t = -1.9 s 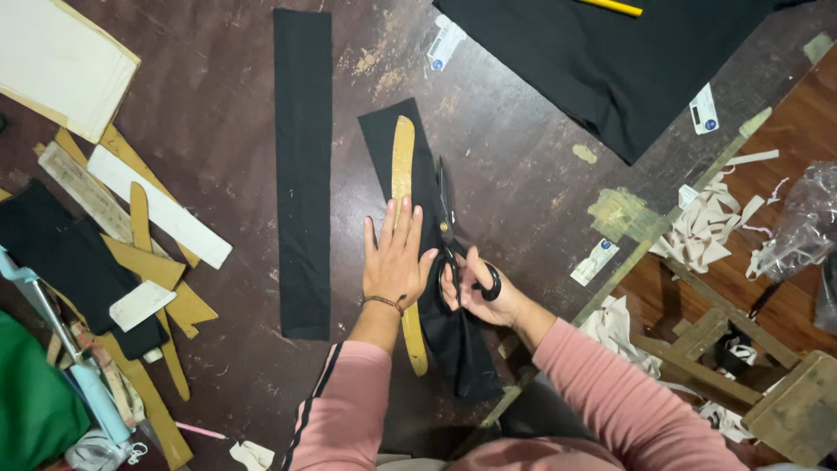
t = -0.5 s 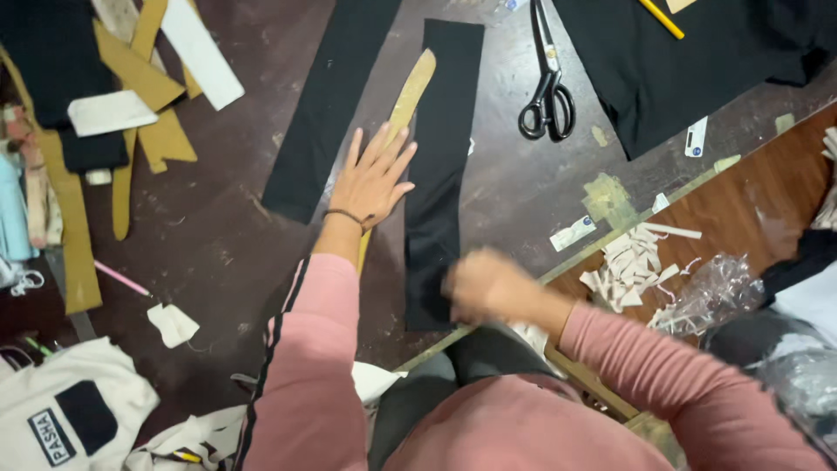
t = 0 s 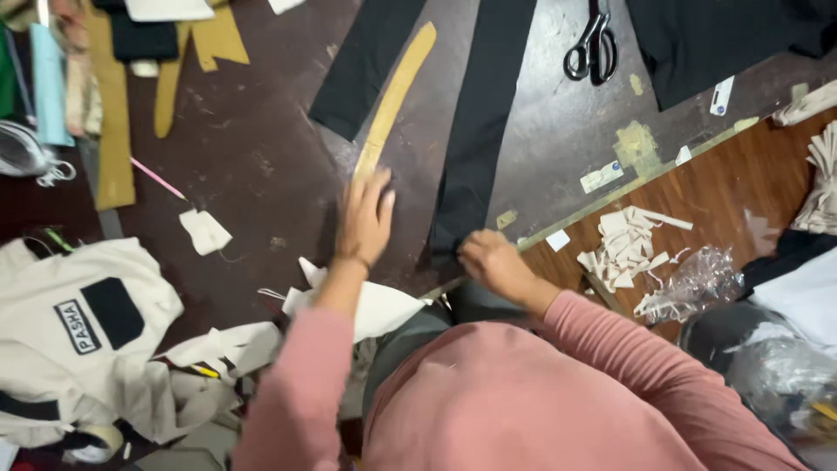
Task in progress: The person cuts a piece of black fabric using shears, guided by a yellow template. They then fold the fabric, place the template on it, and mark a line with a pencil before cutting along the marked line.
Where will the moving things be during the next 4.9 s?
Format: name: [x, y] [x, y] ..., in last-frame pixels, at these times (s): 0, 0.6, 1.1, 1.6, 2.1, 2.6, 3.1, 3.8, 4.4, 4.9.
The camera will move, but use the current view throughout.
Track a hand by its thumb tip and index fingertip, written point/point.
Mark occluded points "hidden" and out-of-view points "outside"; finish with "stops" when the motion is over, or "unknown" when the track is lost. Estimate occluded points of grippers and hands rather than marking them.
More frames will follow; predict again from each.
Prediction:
curved yellow collar template: [381, 128] [366, 134] [364, 128] [364, 128] [364, 128] [364, 128] [383, 179] [384, 203] [400, 201] [422, 120]
black fabric strip: [481, 124] [497, 89] [500, 46] outside outside outside outside outside outside hidden
black fabric strip: [364, 59] [364, 59] [364, 59] [364, 59] [364, 59] [421, 27] [418, 79] [408, 106] [411, 97] [411, 97]
left hand: [395, 202]/[393, 178] [364, 258]/[362, 245] [342, 201]/[335, 188] [123, 18]/[139, 37] [138, 8]/outside [358, 165]/[355, 141] [350, 266]/[353, 245] [327, 220]/[323, 205] [361, 260]/[341, 237] [333, 193]/[331, 181]
right hand: [461, 266]/[465, 264] [524, 116]/[531, 96] [486, 147]/[485, 139] outside outside outside [425, 182]/[404, 167] [510, 120]/[502, 96] [464, 173]/[467, 158] [526, 79]/[526, 68]

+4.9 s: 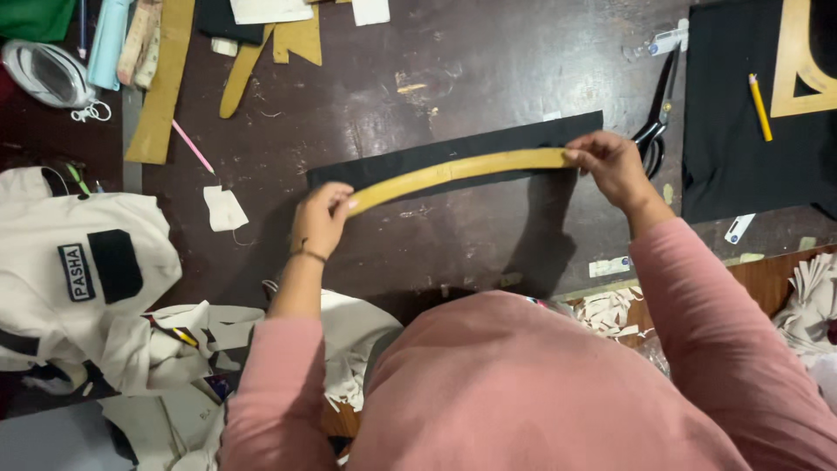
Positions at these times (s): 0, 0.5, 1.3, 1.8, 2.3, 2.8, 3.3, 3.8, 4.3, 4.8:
black tailor's shears: [658, 120] [658, 120] [658, 120] [658, 120] [653, 125] [670, 207] [654, 272] [630, 264] [618, 269] [614, 269]
curved yellow collar template: [458, 167] [465, 160] [454, 189] [451, 187] [446, 204] stops
black fabric strip: [455, 150] [455, 150] [454, 208] [450, 210] [445, 215] [450, 209] [460, 220] [467, 222] [467, 225] [461, 226]
left hand: [352, 209]/[353, 197] [352, 236]/[355, 215] [342, 248]/[340, 223] [343, 248]/[340, 219] [465, 265]/[464, 256] [589, 259]/[584, 249] [576, 266]/[573, 269] [588, 272]/[585, 260] [585, 300]/[583, 278] [582, 302]/[583, 279]
right hand: [566, 162]/[569, 152] [591, 142]/[592, 130] [600, 226]/[572, 209] [595, 222]/[574, 202] [632, 155]/[654, 158] [678, 239]/[673, 234] [682, 292]/[678, 303] [660, 271]/[653, 296] [650, 271]/[642, 300] [644, 273]/[639, 300]

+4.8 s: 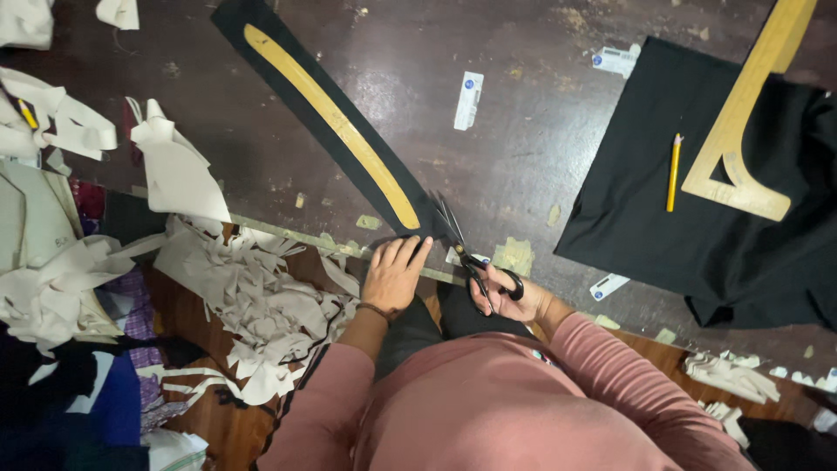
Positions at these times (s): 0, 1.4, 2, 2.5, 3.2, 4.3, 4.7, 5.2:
black tailor's shears: [463, 253] [422, 197] [383, 150] [389, 152] [340, 89] [447, 46] stops
curved yellow collar template: [337, 122] [346, 121] [338, 121] [339, 124] [325, 106] [340, 122] [419, 67] [398, 56]
black fabric strip: [330, 127] [329, 125] [317, 118] [311, 108] [311, 109] [329, 118] [336, 123] [280, 94]
left hand: [421, 272]/[431, 249] [422, 225]/[391, 184] [413, 219]/[385, 179] [372, 163]/[337, 125] [371, 168]/[342, 123] [363, 160]/[333, 129] [360, 160]/[333, 132] [262, 82]/[264, 86]
right hand: [486, 268]/[473, 297] [452, 212]/[441, 242] [416, 159]/[409, 198] [424, 165]/[421, 208] [372, 94]/[368, 138] [414, 139]/[421, 128] [451, 180]/[441, 149] [281, 106]/[277, 92]

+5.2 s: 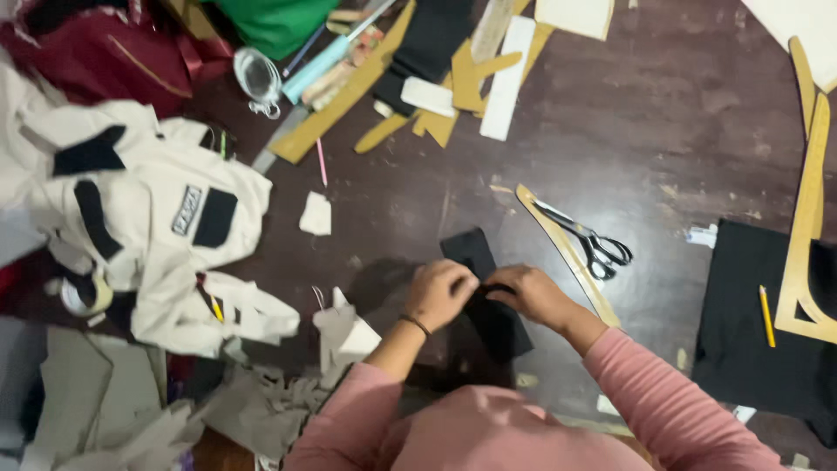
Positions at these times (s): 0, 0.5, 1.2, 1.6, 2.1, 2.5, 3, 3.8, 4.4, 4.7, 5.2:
black tailor's shears: [585, 237] [585, 237] [585, 237] [585, 237] [585, 237] [585, 237] [585, 237] [585, 237] [589, 238] [585, 189] [588, 99]
black fabric strip: [432, 33] outside [429, 20] [435, 45] [444, 52] [448, 55] [441, 53] [423, 66] [401, 97] stops
black fabric strip: [487, 294] [482, 307] [473, 315] [476, 316] [473, 315] [473, 314] [473, 313] [543, 54] [457, 46] stops
stack of black fabric pieces: [416, 59] [419, 11] [424, 29] [430, 51] [438, 56] [442, 59] [434, 59] [416, 70] [424, 68] stops
small white pattern piece: [429, 96] [429, 96] [429, 96] [429, 96] [429, 96] [429, 96] [429, 96] [429, 96] [429, 96] [469, 106] [466, 122]
left hand: [475, 287]/[472, 288] [402, 64]/[395, 75] [396, 82]/[391, 56] [411, 108]/[400, 109] [432, 125]/[416, 107] [437, 133]/[427, 109] [411, 111]/[394, 115] [379, 120]/[355, 109] [512, 195]/[528, 177] [495, 172]/[498, 150] [456, 252]/[463, 225]
right hand: [487, 303]/[482, 292] [473, 281]/[475, 272] [473, 283]/[474, 275] [474, 282]/[476, 274] [469, 281]/[472, 272] [469, 279]/[472, 272] [469, 279]/[471, 272] [535, 10]/outside [565, 267]/[584, 240] [585, 212]/[584, 191] [609, 298]/[615, 284]

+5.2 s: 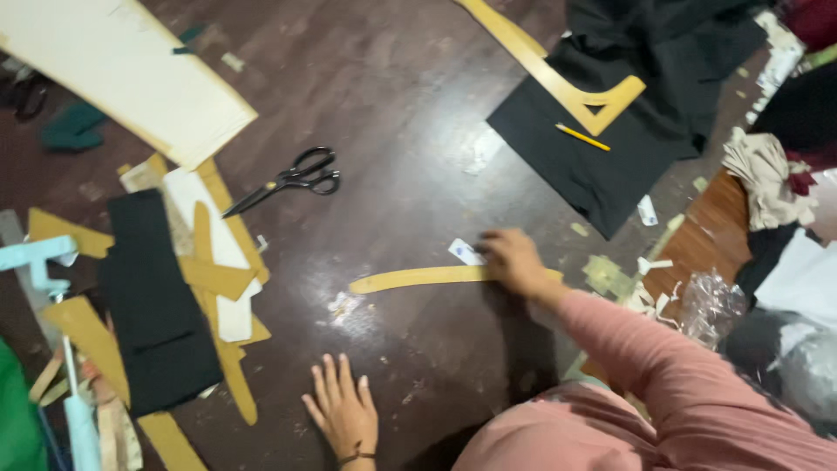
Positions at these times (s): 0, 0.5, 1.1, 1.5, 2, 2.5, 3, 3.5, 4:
large black fabric: [628, 92] [628, 92] [619, 62] [586, 83] [582, 104] [571, 130] [547, 154] [532, 163] [546, 157]
yellow L-shaped ruler: [582, 102] [565, 91] [551, 110] [437, 70] [436, 58] stops
yellow pencil: [583, 137] [567, 136] [531, 91] [504, 58] [467, 12] stops
left hand: [366, 387]/[344, 364] [497, 242]/[487, 232] [546, 198]/[525, 207] [529, 243]/[523, 256] [482, 328]/[475, 341] [466, 379]/[446, 348] [428, 347]/[414, 346] [436, 317]/[434, 308] [417, 307]/[388, 319]
right hand: [488, 266]/[478, 253] [578, 160]/[573, 117] [581, 145]/[575, 107] [466, 93]/[438, 53] [523, 93]/[532, 89] [679, 158]/[662, 137] [580, 60]/[577, 53] [609, 69]/[598, 60] [541, 43]/[541, 41]

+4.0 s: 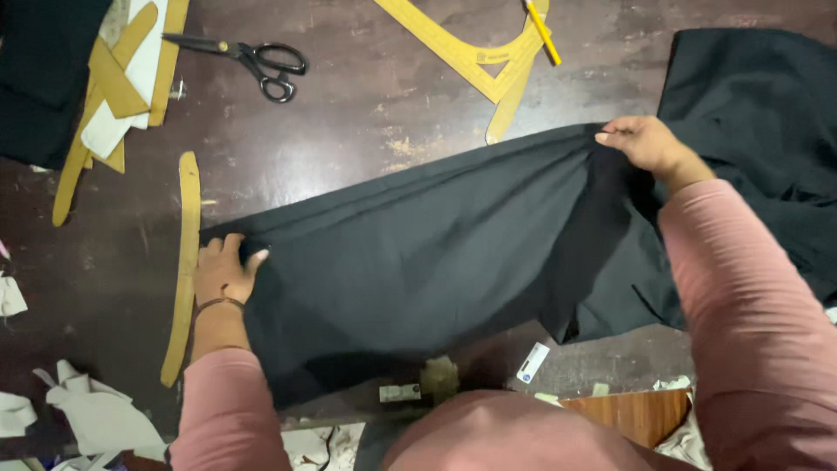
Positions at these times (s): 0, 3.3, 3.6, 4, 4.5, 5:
large black fabric: [536, 242] [550, 236] [528, 233] [474, 266] [468, 277] [499, 283]
left hand: [266, 259]/[242, 245] [87, 400]/[51, 397] outside [238, 385]/[249, 381] [239, 418]/[248, 397] [307, 338]/[320, 320]

